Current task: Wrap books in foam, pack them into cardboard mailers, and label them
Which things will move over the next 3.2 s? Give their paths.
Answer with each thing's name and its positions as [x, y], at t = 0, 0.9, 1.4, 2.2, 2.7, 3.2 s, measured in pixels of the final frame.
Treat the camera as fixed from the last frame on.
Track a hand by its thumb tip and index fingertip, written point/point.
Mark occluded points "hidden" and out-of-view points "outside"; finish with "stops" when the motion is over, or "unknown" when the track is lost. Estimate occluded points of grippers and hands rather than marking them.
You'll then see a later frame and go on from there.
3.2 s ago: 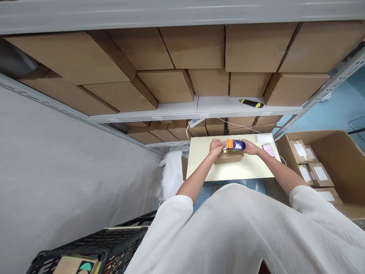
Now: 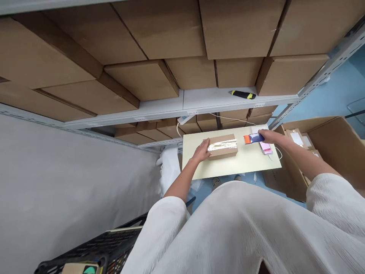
orange and blue tape dispenser: [254, 139] [242, 141] [245, 139] [217, 104] [212, 97] [212, 97]
left hand: [212, 154]/[210, 139] [212, 154]/[210, 138] [211, 153]/[211, 138] [212, 154]/[212, 140] [212, 154]/[213, 142] [223, 152]/[228, 141]
right hand: [263, 141]/[260, 137] [252, 143]/[246, 138] [246, 148]/[251, 141] [221, 109]/[221, 104] [215, 102]/[216, 93] [259, 135]/[256, 133]

